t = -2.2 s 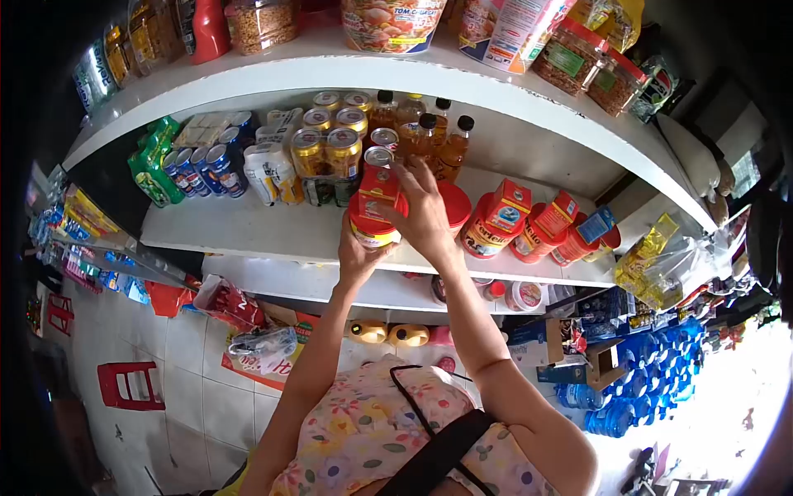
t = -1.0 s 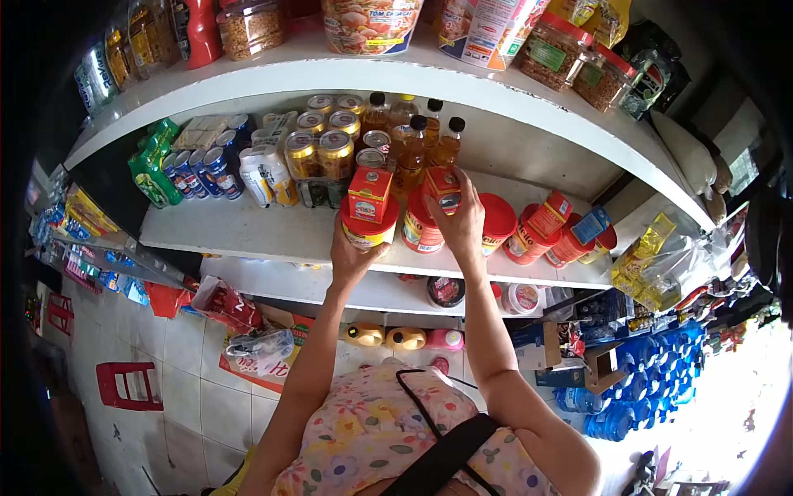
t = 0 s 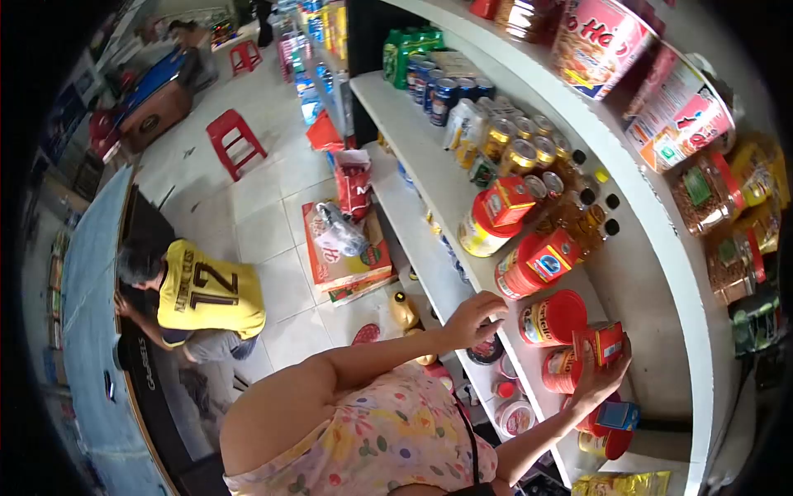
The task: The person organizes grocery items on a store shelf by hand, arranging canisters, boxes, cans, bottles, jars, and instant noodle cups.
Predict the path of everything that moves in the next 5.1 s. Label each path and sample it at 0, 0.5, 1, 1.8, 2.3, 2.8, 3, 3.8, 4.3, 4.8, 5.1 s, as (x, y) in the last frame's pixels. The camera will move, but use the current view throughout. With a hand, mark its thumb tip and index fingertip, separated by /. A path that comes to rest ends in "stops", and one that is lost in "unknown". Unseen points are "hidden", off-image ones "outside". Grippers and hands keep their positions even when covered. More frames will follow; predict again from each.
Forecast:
red canister with red lid: (566, 370) (566, 370) (566, 370) (596, 413) stops
red canister with red lid: (595, 418) (592, 420) (589, 422) (583, 382) (577, 373) stops
small red box: (601, 345) (583, 322) (583, 322) (583, 322) (583, 322) (583, 322) (583, 322) (584, 309) (581, 316) stops
small blue box: (617, 415) (617, 415) (622, 416) (606, 368) (603, 367) (611, 367) (611, 367) (613, 367) (606, 365) stops
left hand: (501, 323)/(505, 311) (548, 367)/(555, 357) (611, 435)/(640, 405) (594, 388)/(608, 346) (577, 391)/(587, 353) (564, 396)/(573, 368) (581, 359)/(585, 318) (576, 334)/(572, 284) (519, 259)/(504, 214) (511, 227)/(509, 173) (508, 230)/(510, 172)
right hand: (590, 342)/(625, 335) (614, 382)/(644, 378) (624, 458)/(638, 462) (590, 414)/(627, 422) (572, 410)/(603, 431) (581, 423)/(606, 432) (591, 402)/(618, 404) (595, 358)/(637, 375) (603, 372)/(631, 385) (540, 242)/(577, 242) (542, 241)/(576, 244)

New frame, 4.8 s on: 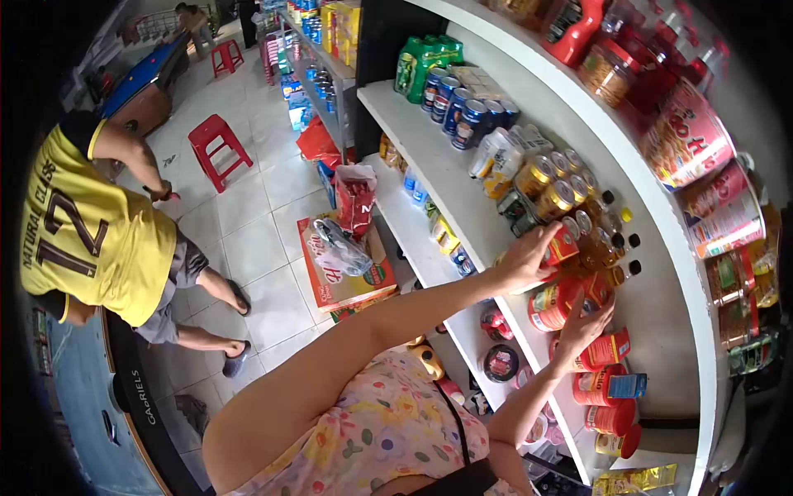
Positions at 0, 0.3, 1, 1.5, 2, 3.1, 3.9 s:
yellow canister with red lid: (529, 275) (529, 275) (529, 275) (529, 275) (529, 275) (522, 274) (457, 180)
small red box: (558, 244) (558, 244) (555, 246) (555, 247) (552, 241) (306, 171) (343, 153)
left hand: (554, 272)/(557, 222) (551, 275)/(558, 220) (548, 274)/(558, 218) (550, 277)/(558, 218) (547, 266)/(555, 209) (311, 189)/(300, 156) (345, 171)/(335, 139)
right hand: (584, 290)/(614, 289) (583, 287)/(612, 289) (582, 285)/(611, 289) (603, 289)/(627, 293) (596, 282)/(607, 276) (522, 248)/(560, 241) (451, 176)/(475, 151)

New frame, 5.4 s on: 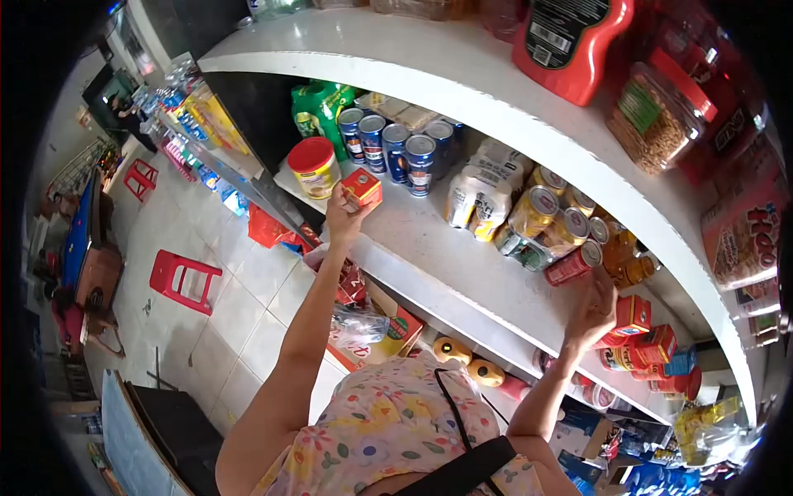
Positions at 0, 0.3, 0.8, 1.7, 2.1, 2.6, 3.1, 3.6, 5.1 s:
yellow canister with red lid: (315, 167) (315, 167) (315, 167) (315, 167) (315, 167) (307, 166) (292, 161) stops
red canister with red lid: (612, 334) (612, 334) (612, 334) (612, 334) (612, 334) (612, 334) (612, 334) (612, 334) (336, 177)
small red box: (361, 190) (361, 189) (360, 189) (322, 285) (276, 331) (271, 316) (268, 325) (331, 299) (272, 333)
small red box: (632, 315) (633, 319) (630, 320) (354, 177) (296, 141) (304, 138) (286, 132) stops
left hand: (369, 205)/(347, 181) (368, 202)/(345, 179) (367, 206)/(347, 182) (332, 305)/(309, 273) (290, 346)/(268, 325) (284, 334)/(262, 313) (281, 340)/(258, 321) (334, 322)/(321, 293) (285, 351)/(262, 330)
right hand: (590, 279)/(596, 270) (634, 325)/(640, 320) (621, 314)/(652, 309) (346, 194)/(370, 156) (291, 157)/(320, 116) (305, 188)/(330, 156) (290, 182)/(315, 154) (514, 271)/(547, 265) (322, 196)/(361, 163)

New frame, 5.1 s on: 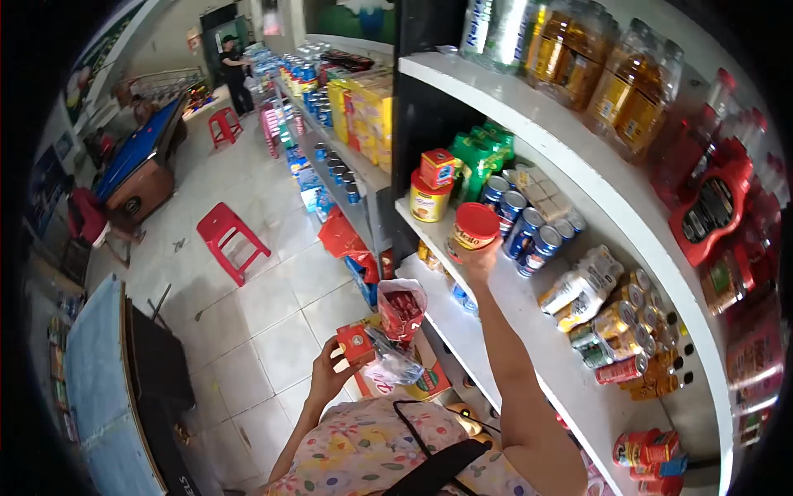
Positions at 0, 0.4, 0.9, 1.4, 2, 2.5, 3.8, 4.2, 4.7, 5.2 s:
red canister with red lid: (473, 232) (462, 219) (466, 228) stops
red canister with red lid: (633, 449) (633, 449) (633, 449) (633, 449) (633, 449) (633, 449) (574, 369) (504, 268) (488, 253) (488, 253)
small red box: (356, 343) (385, 317) (474, 191) stops
small red box: (663, 445) (663, 445) (663, 445) (663, 445) (663, 445) (663, 445) (486, 360) (398, 351) (461, 285) (499, 223)
left hand: (361, 365)/(344, 336) (387, 340)/(367, 307) (476, 211)/(468, 186) (471, 214)/(455, 184) (513, 406)/(518, 394) (592, 461)/(609, 436) (490, 381)/(471, 341) (404, 369)/(381, 336) (464, 305)/(443, 271) (498, 236)/(479, 208)
right hand: (453, 242)/(495, 228) (447, 252)/(485, 229) (520, 339)/(527, 329) (546, 359)/(550, 350) (600, 458)/(605, 453) (611, 477)/(638, 480) (567, 390)/(590, 356) (487, 280)/(523, 260) (481, 295)/(511, 271) (605, 431)/(612, 423)

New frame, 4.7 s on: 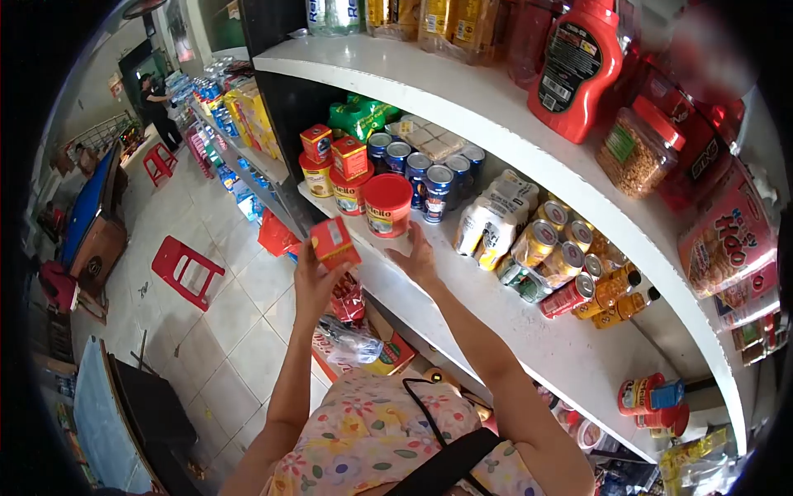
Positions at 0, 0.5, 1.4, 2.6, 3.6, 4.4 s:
red canister with red lid: (639, 396) (639, 396) (649, 396) (506, 302) (421, 236) (432, 244)
small red box: (333, 244) (379, 176) (386, 179) stops
small blue box: (667, 394) (667, 394) (667, 394) (613, 386) (434, 199) (435, 207)
left hand: (346, 264)/(320, 236) (388, 190)/(364, 168) (642, 428)/(661, 372) (523, 331)/(495, 278) (440, 262)/(404, 213) (427, 284)/(400, 259)
right hand: (385, 252)/(412, 221) (562, 371)/(571, 360) (635, 411)/(652, 407) (611, 390)/(632, 377) (420, 212)/(455, 187) (644, 401)/(658, 403)

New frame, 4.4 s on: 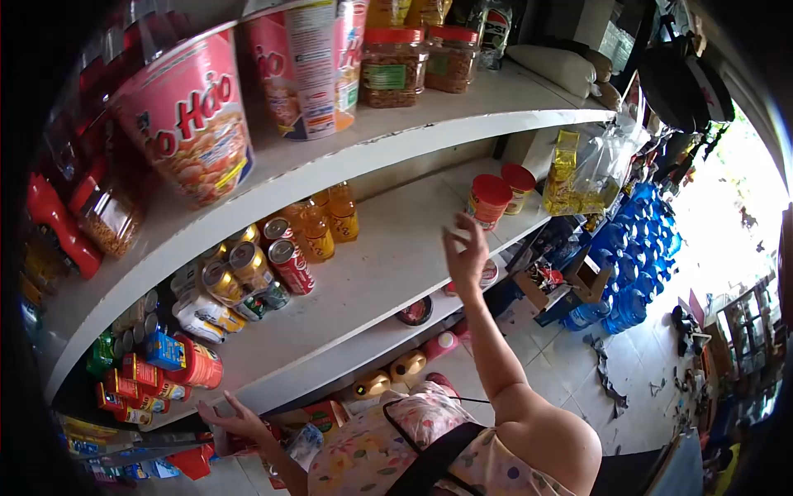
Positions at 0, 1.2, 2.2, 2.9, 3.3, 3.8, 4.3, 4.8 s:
red canister with red lid: (488, 201) (345, 292) (238, 345) stops
yellow canister with red lid: (515, 188) (515, 188) hidden (518, 193) (507, 191) (460, 224) (302, 320) (308, 334)
clear snack jar with red lid: (393, 68) (393, 68) (393, 68) (407, 63) (481, 130) (383, 427) outside (333, 473)
left hand: (227, 391)/(197, 402) (342, 464)/(326, 465) (357, 381)/(332, 361) (428, 68)/(388, 17) (498, 159)/(515, 121) (406, 417)/(368, 431) (386, 489)/outside (348, 467)/(308, 484)
right hand: (442, 231)/(455, 215) (351, 315)/(355, 256) (536, 207)/(512, 185) (517, 173)/(527, 151) (500, 188)/(512, 162) (459, 233)/(462, 196) (305, 337)/(288, 291) (432, 316)/(387, 272)

